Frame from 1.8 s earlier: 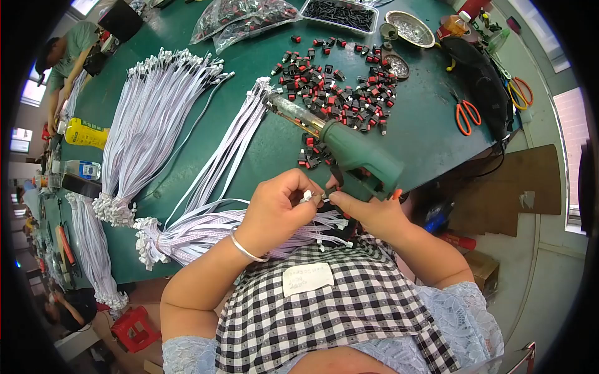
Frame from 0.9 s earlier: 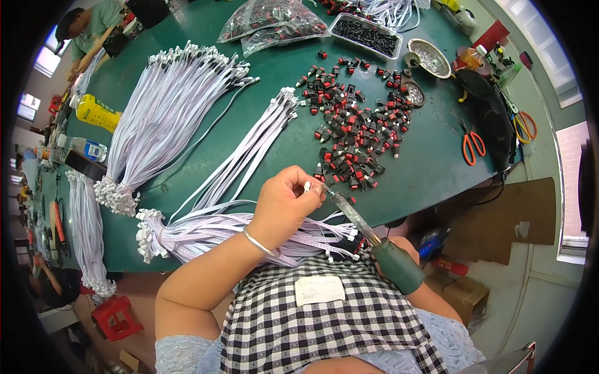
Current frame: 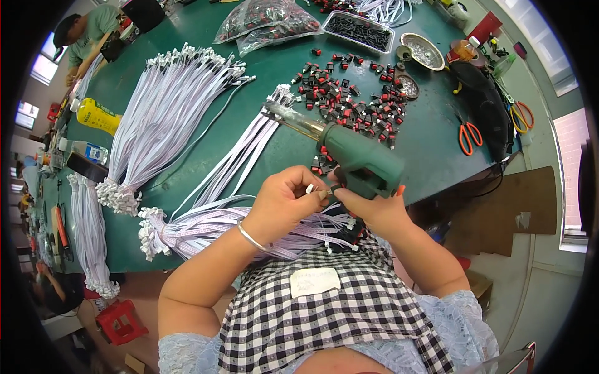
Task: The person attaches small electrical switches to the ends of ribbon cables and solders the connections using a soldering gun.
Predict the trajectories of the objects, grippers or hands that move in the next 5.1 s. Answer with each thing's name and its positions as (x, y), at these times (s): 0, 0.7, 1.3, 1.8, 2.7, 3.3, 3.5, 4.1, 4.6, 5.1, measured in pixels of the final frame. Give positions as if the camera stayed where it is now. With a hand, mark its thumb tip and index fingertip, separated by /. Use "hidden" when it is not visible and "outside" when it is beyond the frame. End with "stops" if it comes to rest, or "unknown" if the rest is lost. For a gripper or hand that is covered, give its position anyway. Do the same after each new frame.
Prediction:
green soldering gun: (348, 150) (356, 150) (358, 150) (363, 151) (366, 148) (358, 177) (359, 178) (400, 253) (397, 251) (403, 248)
white ribbon cable: (308, 190) (312, 179) (315, 188) (317, 188) (319, 192) (325, 194) (325, 195) (321, 179) stops
small red and black switch: (332, 190) (336, 188) (340, 196) (340, 196) (342, 199) (340, 195) (341, 195) (334, 175) stops
left hand: (323, 194)/(320, 191) (325, 198)/(316, 168) (322, 202)/(318, 168) (321, 198)/(323, 175) (326, 203)/(325, 184) (330, 199)/(325, 198) (332, 199)/(326, 197) (327, 183)/(322, 184) stops
right hand: (338, 190)/(339, 167) (338, 191)/(341, 176) (347, 191)/(349, 179) (349, 190)/(349, 183) (349, 190)/(349, 182) (344, 205)/(345, 179) (352, 198)/(348, 183) (387, 257)/(394, 235) (382, 258)/(388, 241) (390, 255)/(391, 239)

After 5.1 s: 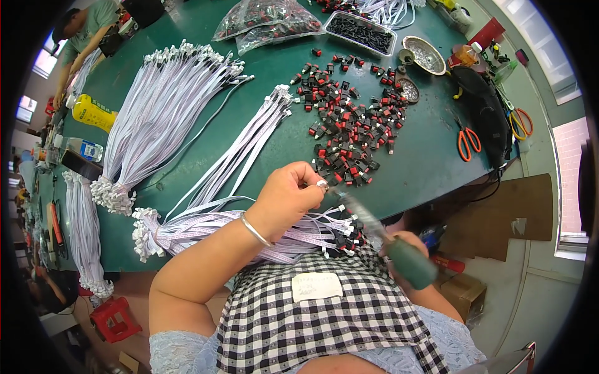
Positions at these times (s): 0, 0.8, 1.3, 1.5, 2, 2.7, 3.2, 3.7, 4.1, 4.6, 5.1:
green soldering gun: (400, 252) (374, 166) (372, 168) (371, 168) (371, 161) (392, 241) (417, 193) (368, 163) (368, 165) (485, 155) (380, 125)
white ribbon cable: (320, 183) (324, 202) (324, 198) (324, 198) (324, 200) (303, 177) (309, 186) (319, 193) (318, 201) (314, 213) (326, 220)
small red and black switch: (332, 180) (347, 205) (340, 206) (340, 205) (342, 200) (321, 171) (329, 182) (338, 196) (338, 199) (329, 210) hidden
left hand: (324, 190)/(317, 189) (319, 216)/(314, 201) (327, 210)/(324, 205) (327, 208)/(325, 203) (326, 206)/(320, 205) (306, 181)/(300, 178) (312, 191)/(306, 186) (323, 201)/(319, 197) (319, 207)/(322, 201) (312, 213)/(319, 206) (321, 251)/(330, 225)
right hand: (386, 259)/(388, 244) (350, 205)/(352, 190) (347, 207)/(349, 197) (347, 207)/(349, 197) (349, 196)/(350, 183) (371, 258)/(372, 246) (379, 224)/(383, 196) (343, 205)/(344, 187) (341, 207)/(344, 190) (444, 171)/(454, 143) (394, 144)/(398, 123)

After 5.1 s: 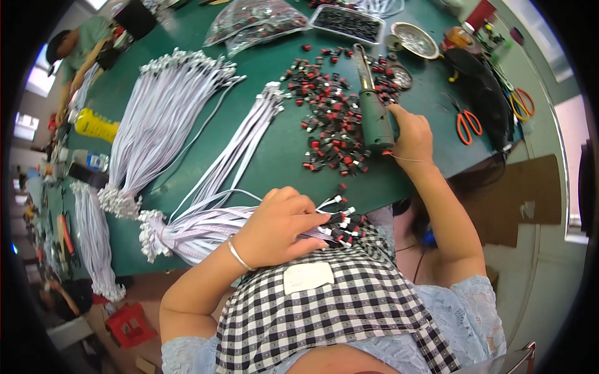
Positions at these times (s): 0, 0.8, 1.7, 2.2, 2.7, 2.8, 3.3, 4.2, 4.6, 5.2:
green soldering gun: (373, 114) (385, 160) (410, 159) (380, 147) (363, 140) (362, 141) (358, 141) (413, 240) (405, 243) (419, 236)
white ribbon cable: hidden (282, 142) (306, 180) (315, 192) (315, 190) (318, 191) (310, 191) (303, 180) stops
small red and black switch: hidden hidden (374, 198) (348, 192) (336, 187) (336, 187) (334, 187) (327, 174) stops
left hand: (319, 243)/(326, 217) (261, 162)/(264, 149) (297, 188)/(301, 180) (318, 198)/(320, 194) (318, 198)/(318, 194) (318, 199)/(317, 198) (312, 200)/(312, 195) (316, 184)/(312, 183) stops
right hand: (389, 133)/(390, 110) (407, 164)/(400, 149) (377, 206)/(385, 164) (354, 201)/(357, 164) (344, 184)/(346, 162) (343, 187)/(347, 159) (341, 186)/(344, 163) (399, 237)/(400, 215) (391, 252)/(394, 231) (405, 228)/(400, 221)

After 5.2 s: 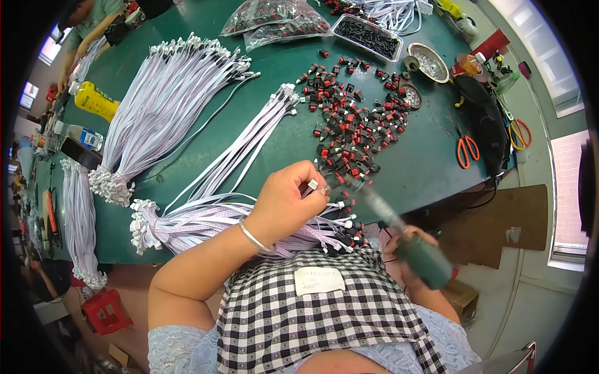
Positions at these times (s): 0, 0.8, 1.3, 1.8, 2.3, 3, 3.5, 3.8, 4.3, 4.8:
green soldering gun: (413, 250) (372, 148) (367, 151) (370, 159) (361, 170) (357, 181) (366, 184) (401, 257) (395, 253) (408, 254)
white ribbon cable: (311, 186) (308, 187) (311, 192) (319, 186) (322, 195) (323, 196) (323, 192) (319, 186) stops
small red and black switch: (334, 181) (343, 195) (337, 195) (339, 194) (338, 195) (339, 198) (339, 194) (334, 183) stops
left hand: (318, 193)/(315, 191) (318, 206)/(317, 187) (324, 199)/(322, 174) (324, 199)/(323, 189) (326, 203)/(322, 197) (329, 204)/(323, 202) (329, 198)/(325, 195) (326, 193)/(320, 190) stops
right hand: (399, 241)/(395, 233) (349, 193)/(350, 184) (347, 194)/(348, 182) (348, 196)/(352, 180) (343, 205)/(346, 182) (343, 208)/(346, 181) (351, 205)/(355, 181) (392, 251)/(392, 238) (379, 263)/(384, 251) (392, 250)/(391, 240)

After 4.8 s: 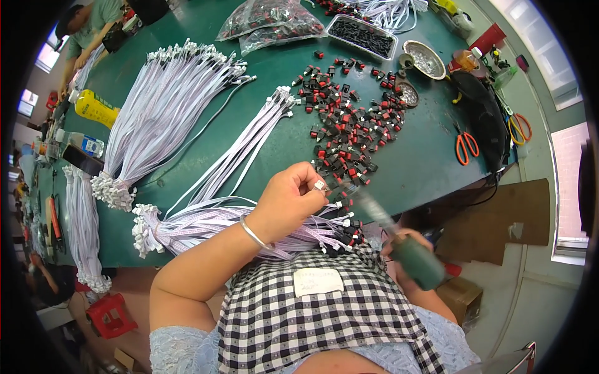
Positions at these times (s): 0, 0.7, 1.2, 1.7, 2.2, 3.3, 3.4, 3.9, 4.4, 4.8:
green soldering gun: (408, 252) (370, 169) (365, 185) (364, 197) (362, 197) (361, 164) (375, 159) (445, 134) (360, 127) (353, 131)
white ribbon cable: (318, 185) (307, 201) (322, 198) (323, 197) (325, 200) (342, 215) hidden hidden hidden hidden
small red and black switch: (332, 181) (342, 202) (341, 202) (341, 206) (340, 205) hidden hidden hidden hidden hidden
white ribbon cable: hidden hidden hidden hidden hidden hidden hidden (281, 102) (293, 173) (286, 176)
small red and black switch: hidden hidden hidden hidden hidden hidden hidden hidden (339, 188) (315, 187)
left hand: (322, 193)/(316, 191) (316, 211)/(313, 199) (325, 205)/(321, 195) (325, 207)/(322, 202) (330, 208)/(324, 204) (332, 237)/(345, 222) (322, 219)/(333, 197) (278, 110)/(271, 108) (308, 194)/(307, 167) (313, 198)/(308, 176)
right hand: (392, 249)/(392, 239) (346, 205)/(355, 183) (347, 209)/(349, 192) (344, 216)/(349, 198) (340, 217)/(352, 192) (379, 177)/(377, 154) (386, 173)/(390, 152) (411, 168)/(418, 159) (348, 181)/(345, 157) (326, 191)/(327, 167)

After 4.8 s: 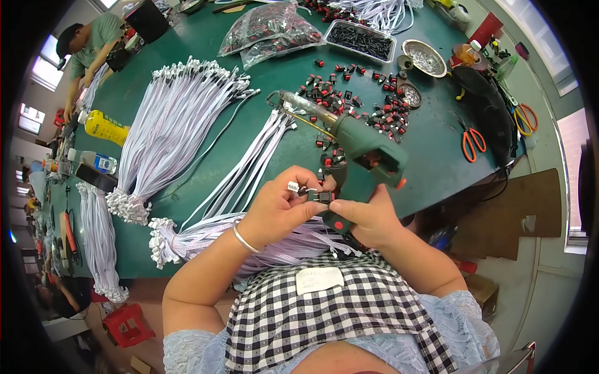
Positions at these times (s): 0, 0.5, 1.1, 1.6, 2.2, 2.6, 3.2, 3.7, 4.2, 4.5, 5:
green soldering gun: (356, 140) (395, 141) (377, 139) (369, 141) (408, 260) (403, 257) (400, 258) (399, 257) (381, 157) (382, 154) (374, 158)
white ribbon cable: (294, 188) (324, 187) (321, 195) (321, 199) (316, 194) (318, 194) (320, 194) (319, 194) (318, 209) (316, 196) (323, 191)
small red and black switch: (322, 197) (357, 192) (350, 195) (345, 193) (339, 184) (341, 183) (342, 181) (341, 182) (347, 196) (351, 193) (349, 197)
left hand: (321, 208)/(315, 187) (334, 198)/(337, 195) (333, 201)/(331, 198) (331, 203)/(328, 200) (327, 194)/(322, 194) (327, 193)/(323, 193) (328, 191)/(323, 191) (327, 191)/(323, 191) (328, 205)/(326, 204) (329, 200)/(324, 199) (333, 203)/(330, 182)
right hand: (333, 201)/(333, 177) (365, 194)/(368, 179) (357, 194)/(360, 176) (354, 191)/(356, 173) (392, 257)/(396, 246) (389, 257)/(390, 246) (382, 260)/(387, 247) (385, 259)/(385, 251) (361, 198)/(362, 171) (356, 193)/(359, 173) (352, 196)/(355, 180)

